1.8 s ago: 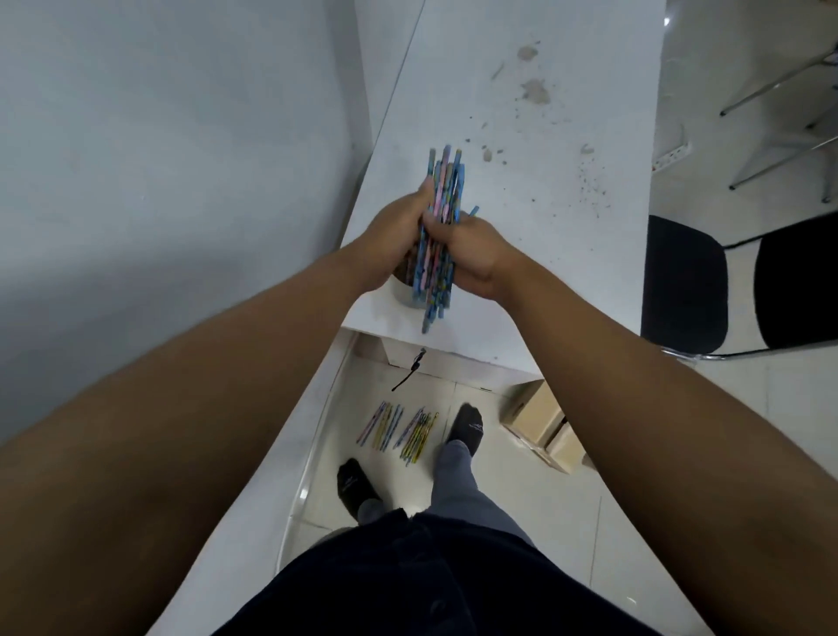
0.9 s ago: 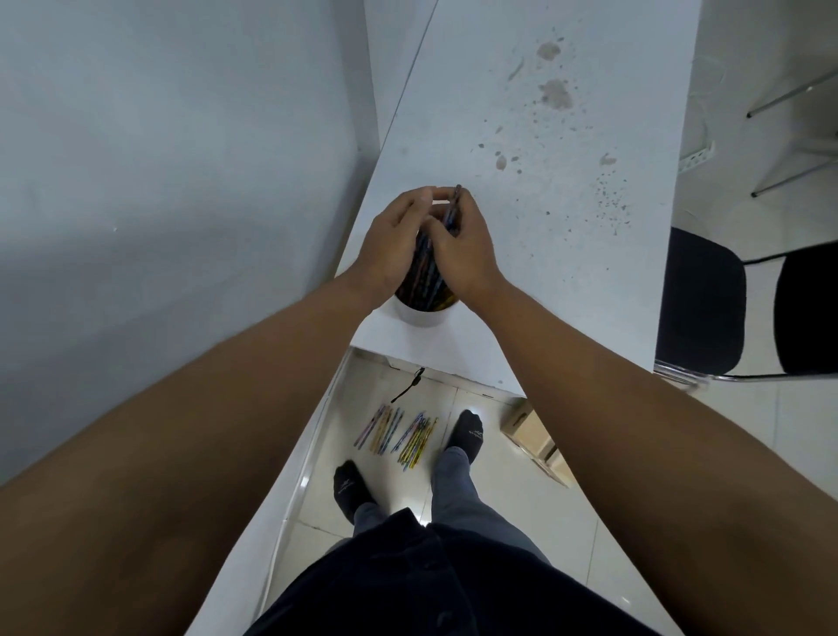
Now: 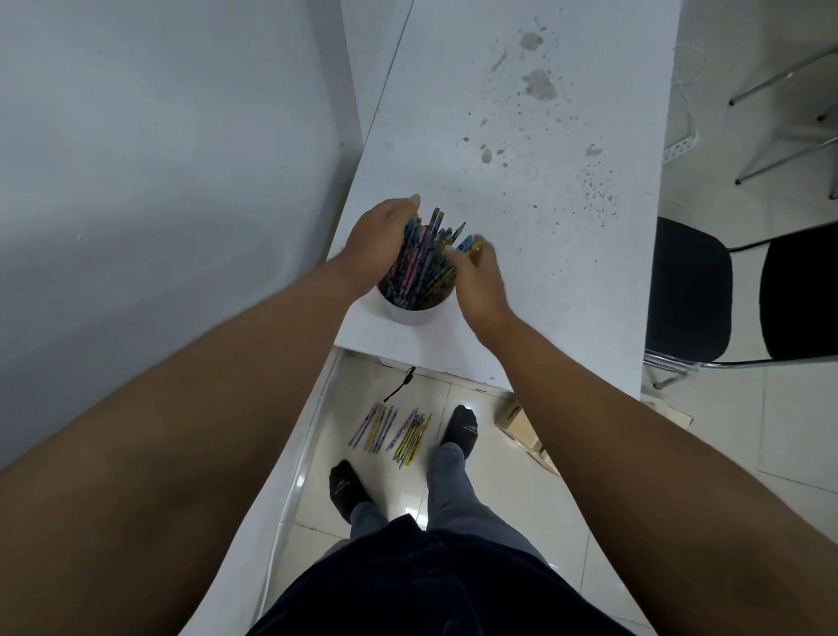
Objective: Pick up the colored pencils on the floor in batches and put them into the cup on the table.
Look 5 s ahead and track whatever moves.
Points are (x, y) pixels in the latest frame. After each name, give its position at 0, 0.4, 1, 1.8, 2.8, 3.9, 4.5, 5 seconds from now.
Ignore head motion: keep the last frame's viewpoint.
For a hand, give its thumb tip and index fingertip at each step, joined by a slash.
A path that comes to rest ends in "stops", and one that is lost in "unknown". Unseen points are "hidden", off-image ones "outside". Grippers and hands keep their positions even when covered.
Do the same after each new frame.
left hand: (420, 197)/(424, 209) (403, 208)/(416, 219) (367, 199)/(368, 225) (368, 392)/(368, 378) (374, 538)/(372, 516) (361, 480)/(361, 471) (391, 432)/(392, 420) (412, 438)/(403, 427)
right hand: (449, 251)/(471, 236) (423, 214)/(406, 221) (436, 231)/(445, 199) (456, 427)/(449, 399) (481, 562)/(480, 534) (427, 499)/(432, 485) (419, 442)/(422, 436) (422, 427)/(435, 432)

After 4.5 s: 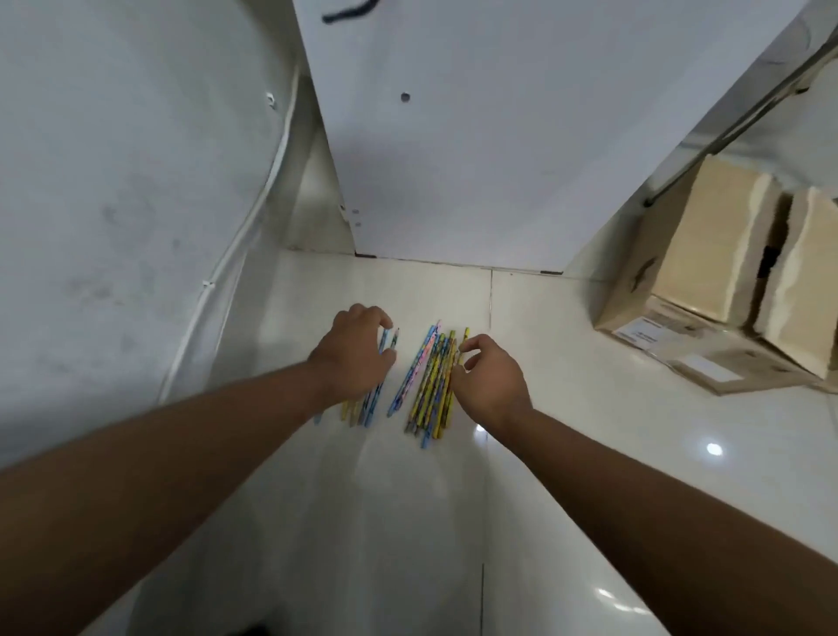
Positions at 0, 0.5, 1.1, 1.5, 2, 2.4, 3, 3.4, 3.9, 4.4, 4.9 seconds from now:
bunch of mostly yellow colored pencils: (431, 382) (431, 382) (436, 380) (437, 375) (436, 378) (445, 377) (460, 370) (495, 369) (502, 364) (483, 345) (443, 335)
left hand: (390, 352)/(387, 330) (438, 371)/(413, 356) (431, 353)/(418, 363) (422, 330)/(419, 335) (408, 323)/(403, 329) (410, 349)/(397, 353) (421, 370)/(405, 365) (419, 346)/(406, 365) (436, 335)/(425, 352) (430, 304)/(446, 314) (433, 292)/(451, 299)
right hand: (458, 364)/(461, 352) (454, 353)/(483, 355) (454, 344)/(462, 357) (480, 325)/(477, 325) (421, 343)/(463, 354) (439, 355)/(460, 359) (457, 329)/(463, 346) (482, 345)/(495, 353) (486, 350)/(498, 367) (459, 302)/(473, 324) (437, 299)/(436, 338)

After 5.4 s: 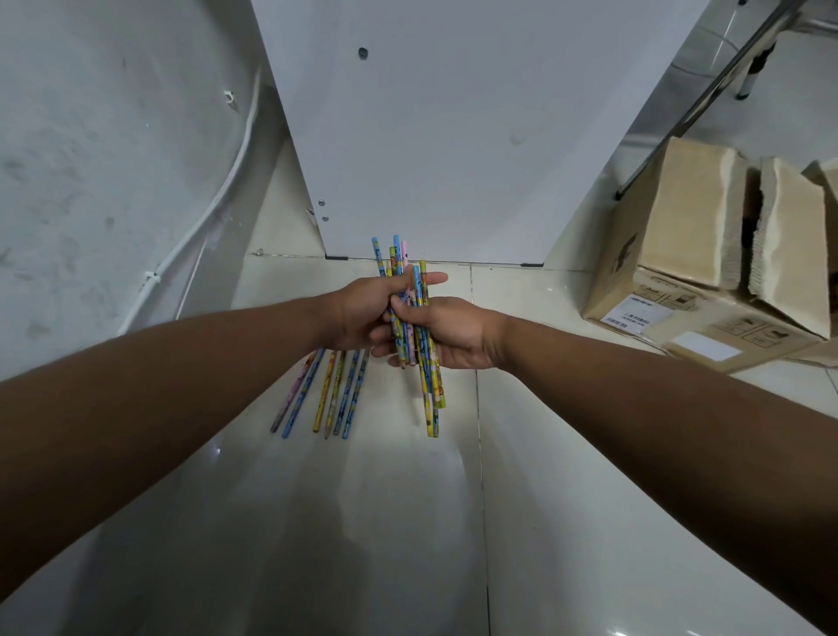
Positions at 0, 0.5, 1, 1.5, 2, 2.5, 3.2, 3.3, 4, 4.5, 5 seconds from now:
bunch of mostly yellow colored pencils: (411, 321) (459, 255) (448, 266) (446, 258) (447, 249) (446, 256) (438, 253) (435, 271) (540, 65) hidden hidden
left hand: (415, 275)/(443, 287) (414, 277)/(443, 351) (414, 263)/(450, 321) (416, 266)/(458, 289) (410, 281)/(446, 305) (410, 278)/(429, 301) (405, 288)/(417, 303) (405, 302)/(424, 312) outside/(466, 53) unknown
right hand: (392, 304)/(380, 327) (451, 241)/(440, 249) (431, 259)/(420, 259) (430, 248)/(423, 258) (422, 231)/(411, 264) (421, 244)/(408, 267) (417, 253)/(414, 272) (413, 262)/(411, 277) outside unknown

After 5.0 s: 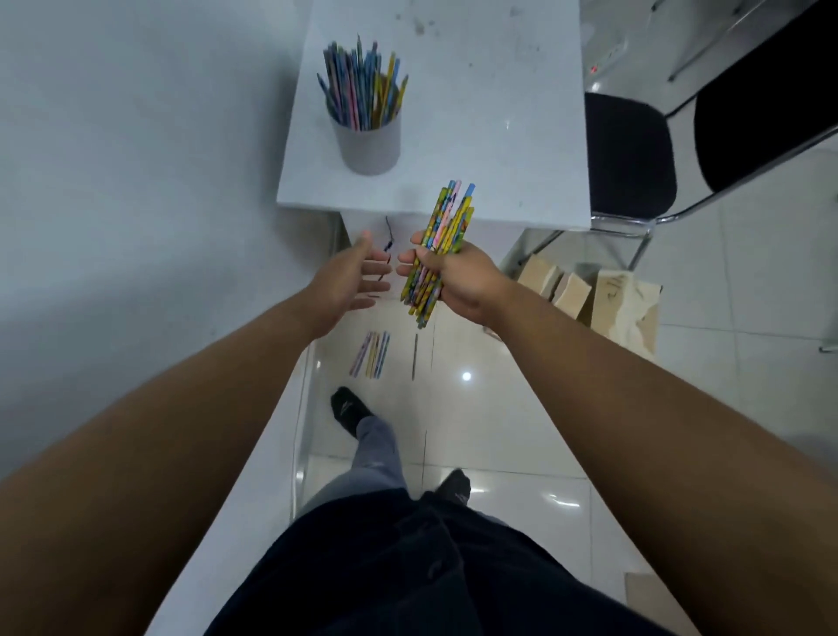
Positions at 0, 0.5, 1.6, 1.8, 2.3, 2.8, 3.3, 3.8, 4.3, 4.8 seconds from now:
bunch of mostly yellow colored pencils: (437, 252) (411, 117) (358, 87) (356, 86) (360, 89) (360, 89) (360, 89) (360, 89) (360, 89) hidden
left hand: (368, 233)/(391, 263) (326, 80)/(348, 117) (311, 19)/(328, 55) (320, 18)/(332, 41) (334, 76)/(331, 83) (359, 207)/(350, 201) (383, 296)/(372, 285) (362, 327)/(360, 320) (340, 339)/(342, 337) (361, 365)/(357, 357)
right hand: (421, 255)/(412, 247) (388, 109)/(378, 100) (339, 35)/(337, 14) (343, 21)/(343, 3) (367, 70)/(370, 24) (421, 201)/(423, 167) (486, 282)/(482, 256) (457, 335)/(457, 315) (412, 354)/(417, 340) (415, 365)/(416, 357)

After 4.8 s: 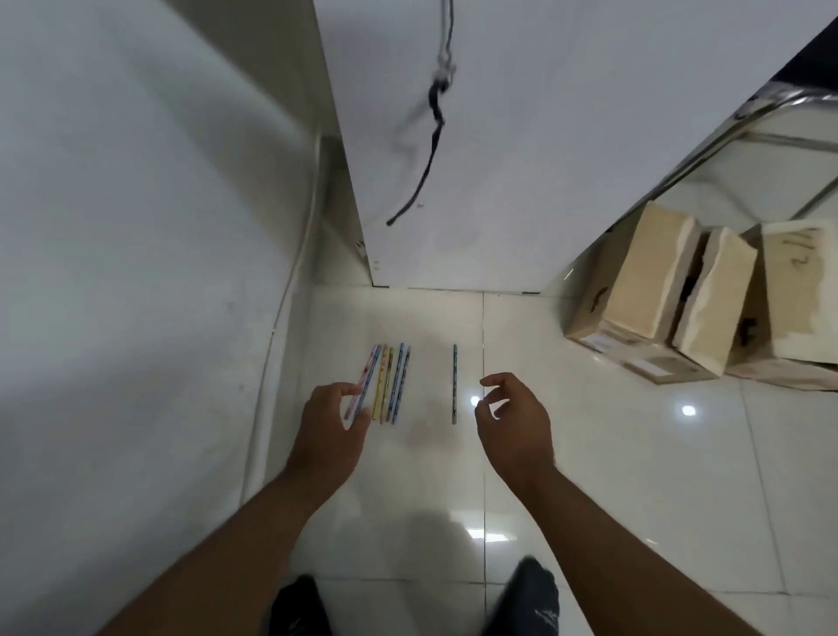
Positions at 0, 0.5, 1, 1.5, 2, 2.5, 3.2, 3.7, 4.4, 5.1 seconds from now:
small bunch of blue, yellow and pink pencils: (384, 383) (384, 383) (392, 387) (393, 388) (398, 389) (399, 385) (406, 382) (404, 370) (412, 348) (402, 309)
left hand: (367, 407)/(359, 391) (384, 378)/(368, 366) (381, 365)/(374, 370) (393, 382)/(381, 377) (393, 378)/(383, 383) (402, 372)/(384, 375) (402, 386)/(391, 379) (384, 388)/(389, 380) (387, 354)/(383, 350) (391, 283)/(404, 284)
right hand: (480, 404)/(482, 385) (451, 376)/(463, 381) (427, 353)/(428, 362) (401, 362)/(416, 366) (407, 364)/(413, 371) (398, 359)/(416, 366) (413, 354)/(420, 370) (421, 337)/(418, 348) (429, 324)/(429, 337) (407, 277)/(387, 285)

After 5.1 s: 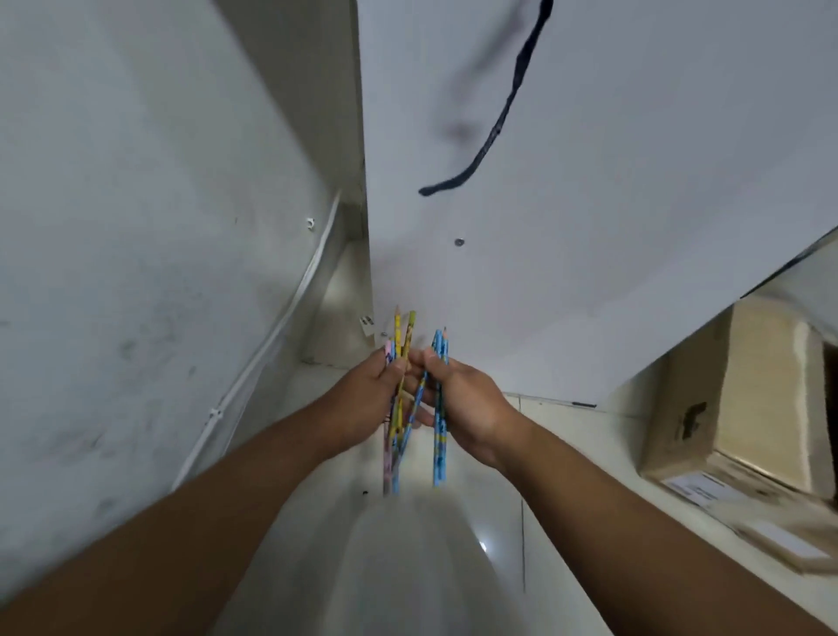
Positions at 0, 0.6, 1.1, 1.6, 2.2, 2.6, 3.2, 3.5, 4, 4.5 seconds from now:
small bunch of blue, yellow and pink pencils: (412, 400) (570, 229) hidden hidden hidden hidden hidden hidden hidden hidden
left hand: (401, 359)/(419, 363) (638, 118)/(690, 103) unknown
right hand: (426, 351)/(396, 360) (592, 3)/(478, 66) unknown

